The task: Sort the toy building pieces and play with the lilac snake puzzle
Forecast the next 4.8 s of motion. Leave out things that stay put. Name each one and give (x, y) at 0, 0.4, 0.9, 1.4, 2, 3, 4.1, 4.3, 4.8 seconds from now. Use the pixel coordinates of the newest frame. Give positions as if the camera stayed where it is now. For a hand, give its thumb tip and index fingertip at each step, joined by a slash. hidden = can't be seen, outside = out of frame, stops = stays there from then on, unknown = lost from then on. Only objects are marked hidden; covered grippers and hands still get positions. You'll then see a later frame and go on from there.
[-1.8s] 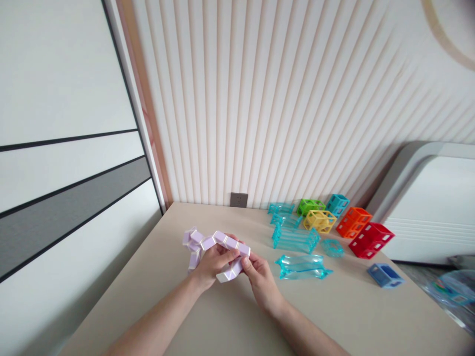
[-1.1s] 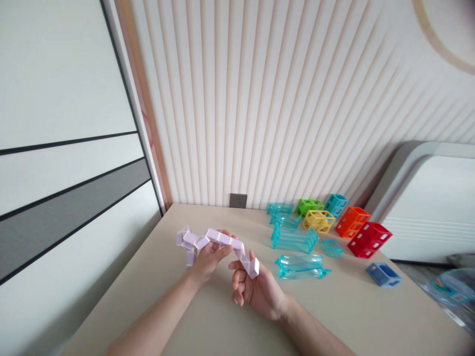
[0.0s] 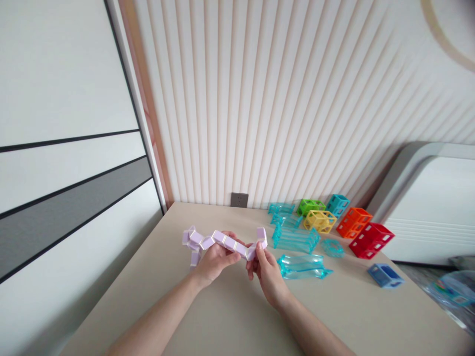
lilac snake puzzle: (219, 237) (220, 238) (219, 238) (217, 234) (216, 229) (210, 227) stops
left hand: (239, 254)/(234, 239) (243, 252)/(234, 240) (243, 256)/(235, 245) (240, 250)/(234, 246) (236, 247)/(233, 242) (231, 239)/(224, 228) (232, 242)/(224, 231) (232, 243)/(226, 229) (236, 246)/(226, 230)
right hand: (259, 242)/(245, 250) (253, 242)/(253, 256) (253, 245)/(248, 248) (255, 247)/(255, 239) (247, 257)/(252, 248) (246, 255)/(237, 247) (252, 248)/(246, 266) (255, 245)/(248, 261) (249, 252)/(242, 267)

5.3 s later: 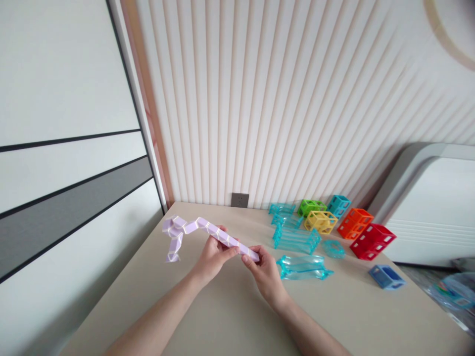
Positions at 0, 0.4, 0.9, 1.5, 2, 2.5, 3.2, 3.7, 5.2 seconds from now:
lilac snake puzzle: (209, 226) (210, 224) (213, 223) (208, 222) (216, 234) (208, 230) (221, 237) (231, 251) (235, 259)
left hand: (239, 248)/(225, 232) (239, 250)/(229, 233) (232, 236)/(233, 241) (214, 226)/(223, 222) (216, 225)/(216, 223) (203, 222)/(211, 217) (214, 228)/(228, 224) (229, 238)/(241, 242) (235, 247)/(246, 262)
right hand: (243, 254)/(247, 256) (241, 257)/(240, 271) (239, 264)/(228, 270) (242, 260)/(230, 297) (236, 266)/(228, 272) (234, 267)/(232, 264) (237, 271)/(237, 281) (236, 271)/(228, 279) (237, 264)/(232, 279)

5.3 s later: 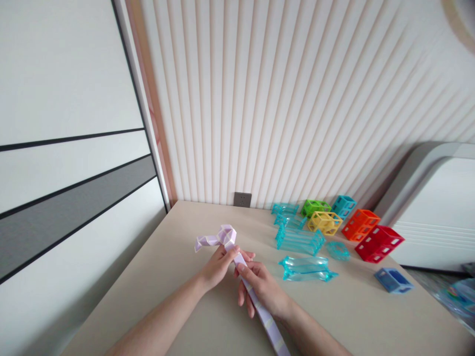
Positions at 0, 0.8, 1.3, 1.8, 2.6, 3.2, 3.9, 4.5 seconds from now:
lilac snake puzzle: (237, 259) (238, 255) (236, 265) (228, 244) (225, 238) (223, 239) (222, 241) (218, 249)
left hand: (239, 246)/(249, 260) (232, 235)/(242, 247) (241, 248)/(244, 280) (236, 243)/(241, 237) (234, 242)/(236, 247) (237, 241)/(238, 246) (235, 246)/(238, 242) (240, 252)/(242, 245)
right hand: (239, 262)/(233, 278) (250, 249)/(239, 267) (257, 242)/(244, 254) (262, 240)/(255, 251) (252, 250)/(252, 268) (254, 253)/(247, 268) (252, 256)/(242, 269) (264, 246)/(257, 273)

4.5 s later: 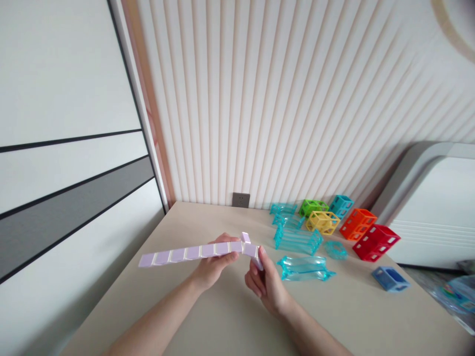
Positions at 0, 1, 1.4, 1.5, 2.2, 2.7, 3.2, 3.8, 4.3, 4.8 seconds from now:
lilac snake puzzle: (215, 249) (215, 256) (215, 256) (215, 257) (217, 251) (226, 243) (212, 244) (209, 238) (218, 239) (213, 242)
left hand: (238, 252)/(239, 246) (241, 263)/(242, 251) (242, 263)/(242, 251) (243, 263)/(243, 252) (236, 258)/(241, 248) (239, 248)/(236, 264) (241, 252)/(241, 251) (230, 241)/(225, 252) (235, 245)/(239, 239) (241, 252)/(240, 252)
right hand: (262, 246)/(254, 273) (255, 249)/(248, 274) (255, 249)/(248, 273) (255, 250)/(248, 274) (261, 250)/(240, 274) (249, 250)/(243, 269) (255, 244)/(246, 265) (254, 249)/(247, 246) (251, 250)/(245, 241) (251, 251)/(243, 265)

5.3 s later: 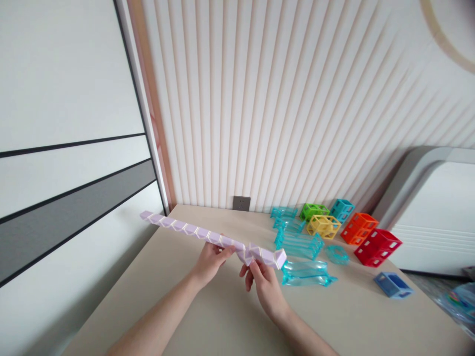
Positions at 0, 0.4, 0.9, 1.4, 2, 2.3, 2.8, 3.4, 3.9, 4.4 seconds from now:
lilac snake puzzle: (214, 237) (206, 249) (209, 246) (215, 244) (217, 241) (212, 237) (220, 235) (221, 234) (210, 230) (216, 234)
left hand: (236, 246)/(230, 251) (238, 251)/(235, 252) (242, 260)/(241, 258) (238, 261)/(239, 257) (228, 248)/(232, 247) (232, 245)/(230, 237) (232, 244)/(235, 232) (238, 255)/(232, 240) (239, 253)/(229, 236) (233, 248)/(227, 229)
right hand: (251, 257)/(243, 273) (250, 254)/(247, 257) (260, 249)/(250, 259) (257, 250)/(247, 256) (251, 259)/(246, 274) (252, 262)/(253, 244) (245, 269)/(243, 256) (246, 265)/(242, 258) (247, 258)/(245, 262) (250, 254)/(243, 268)

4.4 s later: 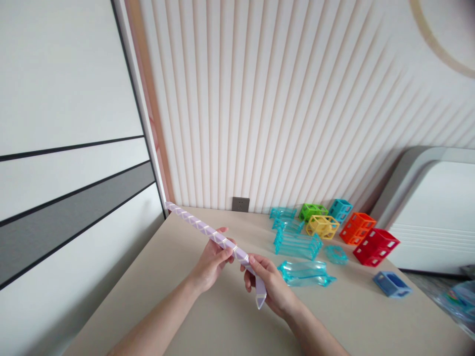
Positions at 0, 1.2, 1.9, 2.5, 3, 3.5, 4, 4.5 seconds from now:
lilac snake puzzle: (215, 235) (199, 234) (195, 236) (194, 239) (213, 234) (196, 231) (191, 231) (190, 230)
left hand: (232, 248)/(227, 231) (233, 247)/(221, 236) (239, 254)/(231, 244) (238, 252)/(230, 245) (235, 260)/(232, 247) (226, 241)/(219, 233) (222, 236)/(215, 230) (222, 236)/(214, 230)
right hand: (249, 255)/(242, 269) (246, 263)/(238, 270) (249, 261)/(242, 273) (249, 256)/(240, 264) (253, 261)/(245, 287) (262, 246)/(252, 255) (257, 251)/(248, 259) (261, 246)/(249, 261)

